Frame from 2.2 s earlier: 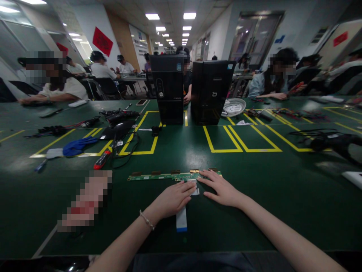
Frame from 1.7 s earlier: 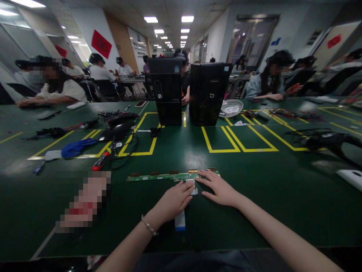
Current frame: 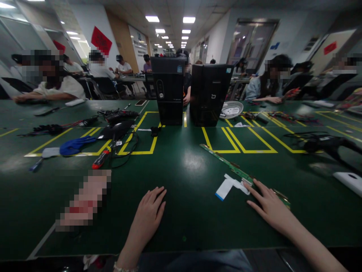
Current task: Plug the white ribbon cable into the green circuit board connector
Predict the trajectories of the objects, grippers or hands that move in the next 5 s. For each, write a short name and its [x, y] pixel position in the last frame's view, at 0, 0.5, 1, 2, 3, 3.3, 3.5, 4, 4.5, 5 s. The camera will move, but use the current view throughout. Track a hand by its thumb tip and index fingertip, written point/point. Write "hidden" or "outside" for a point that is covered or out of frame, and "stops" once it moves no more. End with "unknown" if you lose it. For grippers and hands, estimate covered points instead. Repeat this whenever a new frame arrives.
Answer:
long green circuit board: [238, 171] [284, 173] [303, 172] [305, 172] [311, 177] stops
white ribbon cable: [228, 184] [266, 173] [282, 168] [284, 167] [283, 174] [253, 182] [217, 192] [174, 211] [178, 207] [178, 205]
left hand: [163, 202]/[167, 190] [163, 202]/[168, 190] [163, 202]/[168, 190] [163, 202]/[167, 190] [163, 202]/[168, 190] [163, 202]/[167, 190] [163, 202]/[167, 190] [171, 208]/[178, 197] [176, 209]/[183, 197] [176, 207]/[183, 198]
right hand: [247, 200]/[244, 183] [280, 189]/[285, 181] [297, 179]/[302, 178] [298, 180]/[305, 178] [292, 184]/[293, 180] [264, 187]/[259, 180] [229, 194]/[223, 183] [182, 223]/[177, 197] [201, 208]/[195, 190] [296, 183]/[309, 182]

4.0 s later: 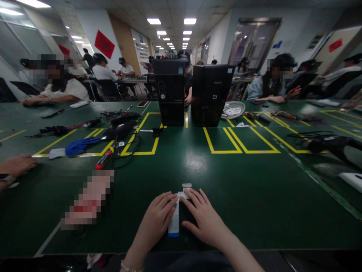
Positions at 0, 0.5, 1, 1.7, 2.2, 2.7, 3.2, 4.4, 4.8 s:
long green circuit board: [315, 178] [315, 178] [313, 177] [287, 177] [233, 173] [232, 173] [232, 173] [178, 174] [175, 174]
white ribbon cable: [176, 212] [179, 207] [180, 205] [179, 206] stops
left hand: [173, 208]/[180, 198] [178, 210]/[185, 198] [178, 208]/[184, 199] [178, 207]/[184, 197] [178, 207]/[184, 198] [178, 207]/[184, 198] [178, 207]/[184, 198] [180, 211]/[186, 201] [180, 211]/[186, 200]
right hand: [184, 224]/[179, 197] [203, 208]/[197, 190] [300, 184]/[314, 183] [291, 198]/[296, 189] [251, 207]/[249, 189] [263, 201]/[272, 191] [260, 210]/[261, 192] [208, 194]/[208, 176] [208, 184]/[205, 174]

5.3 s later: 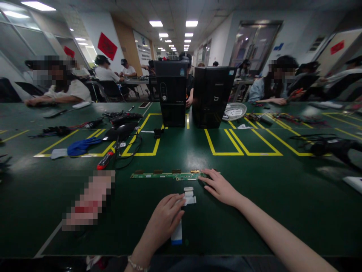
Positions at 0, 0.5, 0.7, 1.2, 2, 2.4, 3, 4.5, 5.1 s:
white ribbon cable: [182, 209] [186, 198] [186, 194] [186, 192] [186, 192] [186, 192] [182, 218] [181, 216] [183, 207]
left hand: [182, 210]/[188, 201] [196, 209]/[197, 194] [198, 207]/[197, 190] [198, 205]/[197, 189] [198, 204]/[198, 189] [198, 206]/[198, 189] [194, 204]/[199, 188] [193, 204]/[198, 187] [187, 194]/[191, 182]

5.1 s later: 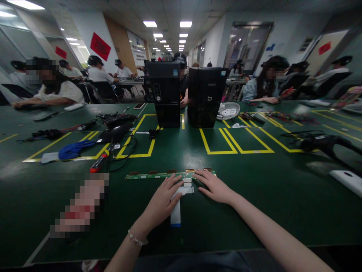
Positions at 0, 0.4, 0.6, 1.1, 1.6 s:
long green circuit board: [171, 175] [171, 175] [171, 176] [172, 176] [182, 175]
left hand: [181, 194]/[185, 182] [164, 203]/[167, 191] stops
right hand: [199, 189]/[192, 176] [193, 197]/[185, 185] [193, 198]/[185, 185] [193, 198]/[185, 185] [201, 201]/[193, 186]

